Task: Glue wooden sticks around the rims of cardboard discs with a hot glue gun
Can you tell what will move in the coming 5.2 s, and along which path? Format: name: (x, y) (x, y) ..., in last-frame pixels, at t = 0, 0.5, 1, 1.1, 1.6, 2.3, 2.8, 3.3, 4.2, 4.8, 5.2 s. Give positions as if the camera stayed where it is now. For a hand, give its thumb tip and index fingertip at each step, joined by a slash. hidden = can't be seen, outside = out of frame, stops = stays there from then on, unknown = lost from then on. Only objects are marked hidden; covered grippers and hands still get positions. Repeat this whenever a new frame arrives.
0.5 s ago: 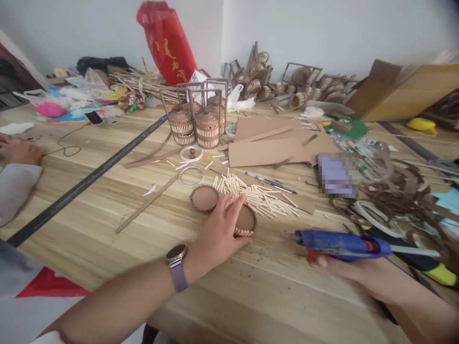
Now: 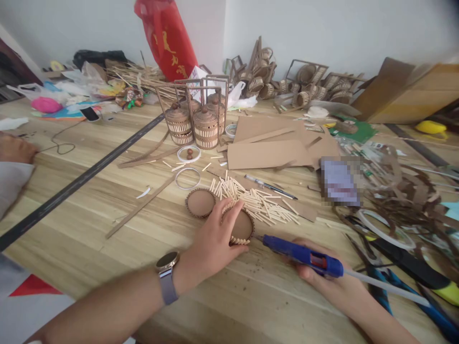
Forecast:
blue hot glue gun: (301, 255) (295, 263) (291, 263) (290, 263) (289, 265) (289, 266) (312, 256) (315, 262) (323, 267) stops
short wooden stick: hidden hidden hidden hidden hidden hidden hidden hidden (272, 204) (251, 240) (249, 240)
right hand: (293, 266)/(288, 258) (286, 273)/(290, 270) (281, 272)/(289, 271) (281, 274)/(288, 271) (278, 274)/(286, 270) (277, 274)/(288, 271) (298, 260)/(298, 259) (313, 248)/(327, 265) (272, 209)/(272, 214) (257, 243)/(252, 249) (251, 240)/(251, 246)

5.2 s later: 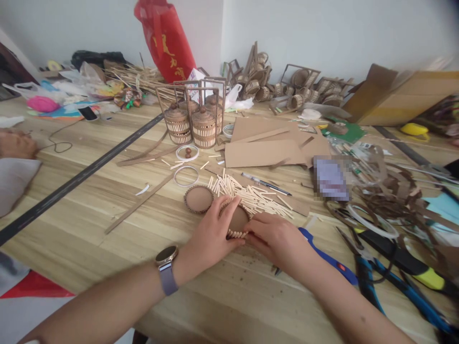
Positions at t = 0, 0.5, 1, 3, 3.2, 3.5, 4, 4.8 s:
blue hot glue gun: (313, 248) (313, 248) (313, 248) (327, 264) (324, 263) (297, 249) (287, 251) (284, 250)
left hand: (241, 238)/(241, 196) (240, 240)/(242, 196) (247, 254)/(243, 197) (236, 236)/(240, 195) stops
right hand: (247, 234)/(248, 240) (245, 232)/(247, 236) (246, 231)/(248, 237) (314, 271)/(308, 255) (310, 269)/(298, 262) (285, 256)/(291, 261) (277, 257)/(288, 264) (273, 255)/(287, 262)

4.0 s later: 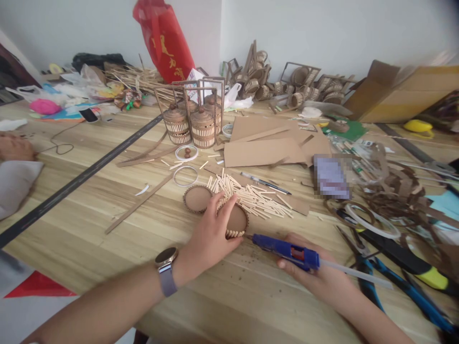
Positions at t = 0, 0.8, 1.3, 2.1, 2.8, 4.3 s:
blue hot glue gun: (285, 250) (283, 250) (282, 250) (286, 249) hidden (286, 275)

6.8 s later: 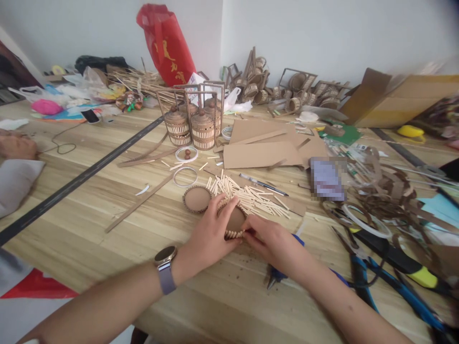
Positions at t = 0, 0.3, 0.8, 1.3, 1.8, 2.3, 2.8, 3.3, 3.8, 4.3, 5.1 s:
blue hot glue gun: (283, 273) (283, 273) (283, 273) (283, 273) (296, 257) (303, 238) (287, 246) (281, 248) (280, 248) (280, 248) (296, 239)
left hand: (234, 234)/(239, 196) (236, 235)/(239, 197) (236, 234)/(239, 196) (239, 244)/(235, 195) (236, 236)/(235, 194) (233, 234)/(236, 194) stops
right hand: (249, 233)/(246, 239) (249, 233)/(246, 238) (248, 234)/(245, 238) (291, 237)/(294, 246) (309, 269)/(306, 266) (299, 254)/(296, 247) (278, 256)/(277, 255) (274, 256)/(275, 256) (273, 256)/(274, 253) (273, 256)/(276, 254) (286, 252)/(290, 258)

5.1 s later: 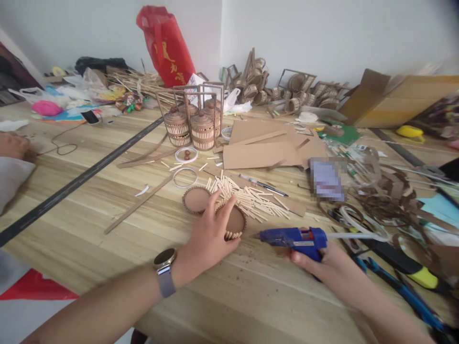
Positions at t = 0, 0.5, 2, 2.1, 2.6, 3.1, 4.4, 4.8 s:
blue hot glue gun: (296, 240) hidden (289, 275) stops
short wooden stick: hidden hidden (251, 230) (248, 231) (242, 233) (241, 234) hidden hidden

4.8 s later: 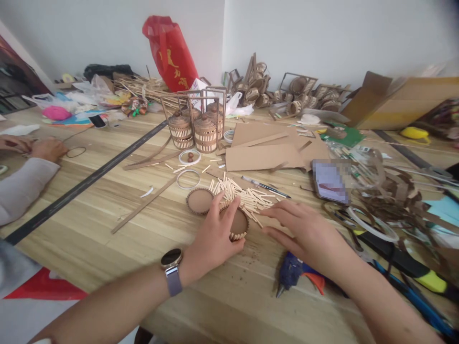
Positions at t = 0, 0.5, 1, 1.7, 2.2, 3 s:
blue hot glue gun: (300, 269) (315, 258) (328, 247) (286, 246) (282, 247) (282, 247)

